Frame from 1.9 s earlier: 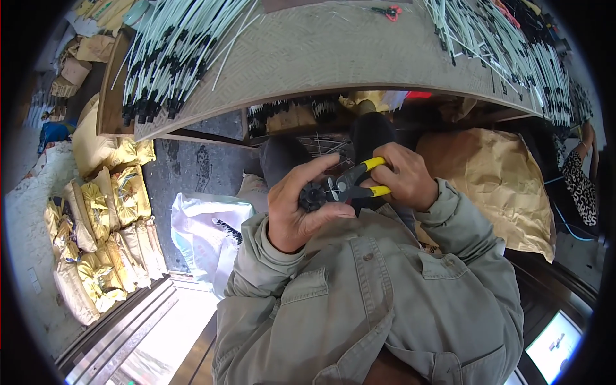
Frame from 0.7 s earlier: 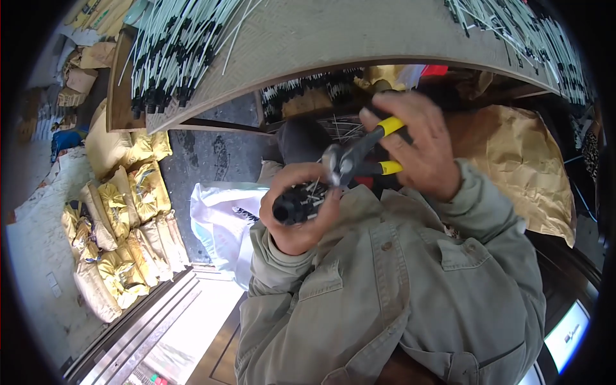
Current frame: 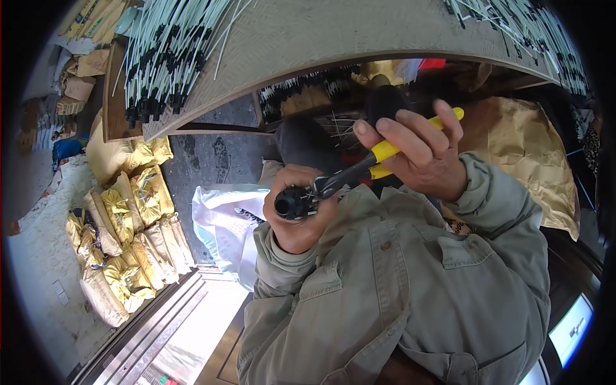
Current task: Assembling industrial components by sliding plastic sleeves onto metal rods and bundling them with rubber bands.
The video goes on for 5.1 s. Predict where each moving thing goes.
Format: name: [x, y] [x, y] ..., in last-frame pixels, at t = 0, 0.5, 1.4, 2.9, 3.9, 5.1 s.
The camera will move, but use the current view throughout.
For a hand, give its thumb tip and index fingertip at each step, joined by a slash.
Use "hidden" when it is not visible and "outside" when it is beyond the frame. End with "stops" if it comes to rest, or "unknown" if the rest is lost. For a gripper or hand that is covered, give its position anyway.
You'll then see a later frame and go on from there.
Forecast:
yellow-handled cutting pliers: [368, 166] [369, 218] [378, 206] [378, 177] [421, 179] [372, 22]
bundle of white rods with black tips: [303, 200] [314, 215] [318, 209] [309, 196] [335, 199] [323, 194]
left hand: [331, 191]/[316, 182] [345, 258]/[338, 205] [352, 246]/[345, 193] [350, 220]/[327, 179] [352, 233]/[339, 168] [269, 169]/[281, 158]
right hand: [371, 134]/[373, 127] [421, 228]/[391, 224] [430, 213]/[395, 196] [408, 200]/[411, 184] [454, 191]/[445, 163] [331, 207]/[304, 170]

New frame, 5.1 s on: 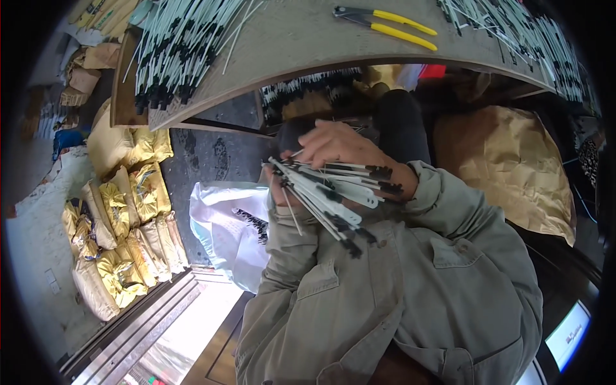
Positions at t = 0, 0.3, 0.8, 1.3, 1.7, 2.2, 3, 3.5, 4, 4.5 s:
bundle of white rods with black tips: [322, 191] [325, 197] [331, 165] [344, 174] [335, 192] [335, 178] [337, 199] [338, 197] [340, 196] [333, 156]
left hand: [270, 167]/[283, 156] [280, 180]/[284, 167] [307, 161]/[310, 150] [347, 183]/[330, 164] [339, 205]/[329, 191] [319, 168]/[325, 171] [328, 190]/[328, 199] [327, 189]/[329, 197] [341, 206]/[338, 196] [334, 156]/[325, 130]
right hand: [331, 198]/[308, 160] [337, 216]/[324, 171] [329, 152]/[317, 125] [336, 162]/[340, 160] [331, 183]/[339, 178] [335, 190]/[341, 168] [347, 207]/[349, 189] [348, 204]/[350, 188] [356, 200]/[352, 182] [337, 152]/[340, 130]

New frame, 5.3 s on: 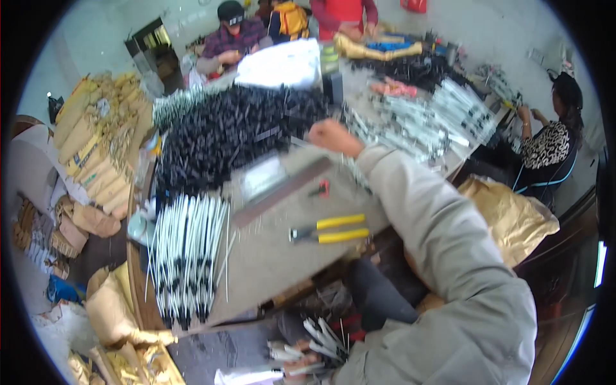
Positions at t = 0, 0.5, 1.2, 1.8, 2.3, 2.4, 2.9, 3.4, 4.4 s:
bundle of white rods with black tips: [318, 348] [317, 338] [335, 359] [346, 352] [336, 353] [337, 356] [345, 353] [355, 355] [350, 364]
black plastic sleeve: hidden hidden [305, 328] [340, 351] hidden hidden hidden [347, 354] [349, 362]
left hand: [308, 342]/[307, 326] [314, 338]/[314, 323] [335, 370]/[333, 356] [348, 358]/[337, 347] [322, 366]/[327, 354] [309, 362]/[321, 352] [334, 353]/[330, 343] [352, 360]/[338, 355] [351, 369]/[341, 364]
right hand: [312, 138]/[312, 140] [310, 135]/[310, 131] [320, 343]/[294, 316] [361, 342]/[328, 323] [352, 345]/[333, 334] [347, 348]/[329, 336] [353, 354]/[339, 350] [354, 354]/[348, 351] [353, 358]/[351, 356]

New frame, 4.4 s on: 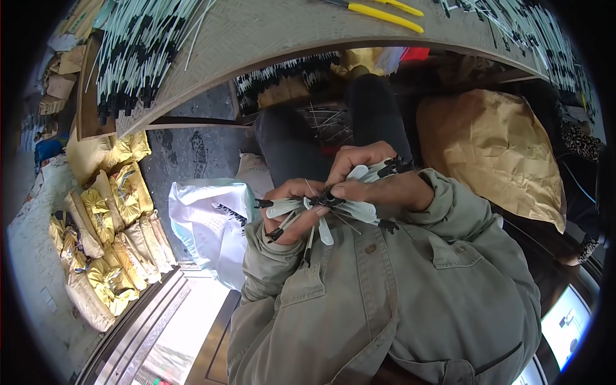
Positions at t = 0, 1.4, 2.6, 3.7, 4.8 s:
bundle of white rods with black tips: [329, 204] [335, 213] [328, 238] [326, 217] [308, 143]
black plastic sleeve: [328, 200] [339, 208] [333, 231] [328, 213] [315, 205]
left hand: [326, 212]/[316, 198] [333, 222]/[319, 189] [315, 239]/[317, 227] [317, 219]/[319, 201] [278, 174]/[260, 159]
right hand: [338, 196]/[336, 191] [348, 226]/[343, 194] [349, 237]/[339, 220] [343, 221]/[326, 195] [314, 135]/[314, 120]

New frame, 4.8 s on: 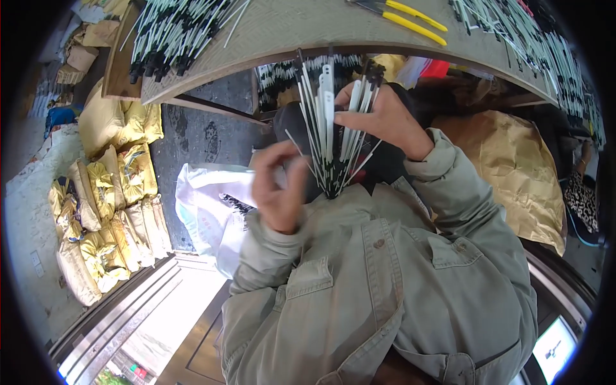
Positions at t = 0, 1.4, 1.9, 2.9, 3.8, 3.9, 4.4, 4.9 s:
yellow-handled cutting pliers: [387, 10] [387, 10] [388, 9] [389, 8] [361, 156] [362, 162] [366, 179] [378, 193]
bundle of white rods with black tips: [333, 130] [333, 168] [330, 205] [350, 142] [313, 187] [315, 189] [323, 201] [332, 202]
black plastic sleeve: [332, 191] [336, 173] [331, 200] hidden [310, 191] [313, 193] [318, 203] [327, 203]
left hand: [300, 155]/[285, 139] [347, 187]/[336, 160] [351, 222]/[341, 186] [365, 163]/[360, 156] [332, 191]/[331, 176] [332, 192]/[334, 177] [340, 201]/[343, 178] [350, 229]/[351, 186]
right hand: [340, 123]/[342, 110] [391, 160]/[366, 139] [348, 205]/[349, 198] [409, 26]/[424, 20] [381, 125]/[367, 115] [377, 129]/[371, 122] [389, 172]/[380, 159] [409, 210]/[388, 178]

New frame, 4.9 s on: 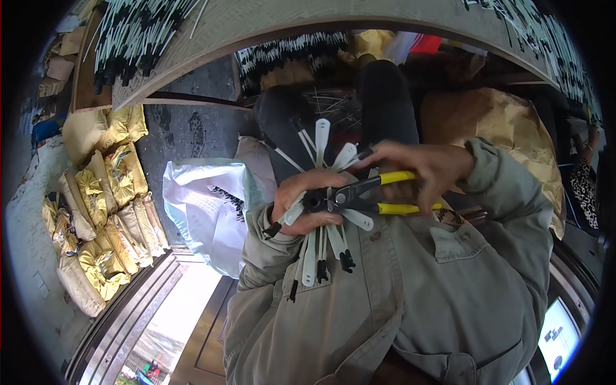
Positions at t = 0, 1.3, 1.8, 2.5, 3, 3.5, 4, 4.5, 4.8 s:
yellow-handled cutting pliers: [370, 194] [370, 192] [360, 171] [349, 169] [382, 174] [373, 85] outside outside outside
bundle of white rods with black tips: [320, 200] [315, 199] [317, 193] [315, 187] [335, 194] [313, 144] [52, 87] [148, 3] [134, 6]
black plastic sleeve: [314, 201] [310, 199] [309, 192] [304, 190] [326, 197] [306, 156] hidden hidden hidden
left hand: [341, 228]/[339, 180] [340, 224]/[335, 171] [349, 209]/[328, 163] [345, 199]/[317, 162] [354, 218]/[347, 179] [313, 169]/[306, 138] unknown
right hand: [405, 206]/[380, 171] [403, 205]/[379, 180] [392, 177]/[370, 153] [369, 168]/[364, 159] [420, 190]/[414, 170] [400, 110]/[409, 86] outside [396, 1]/outside outside

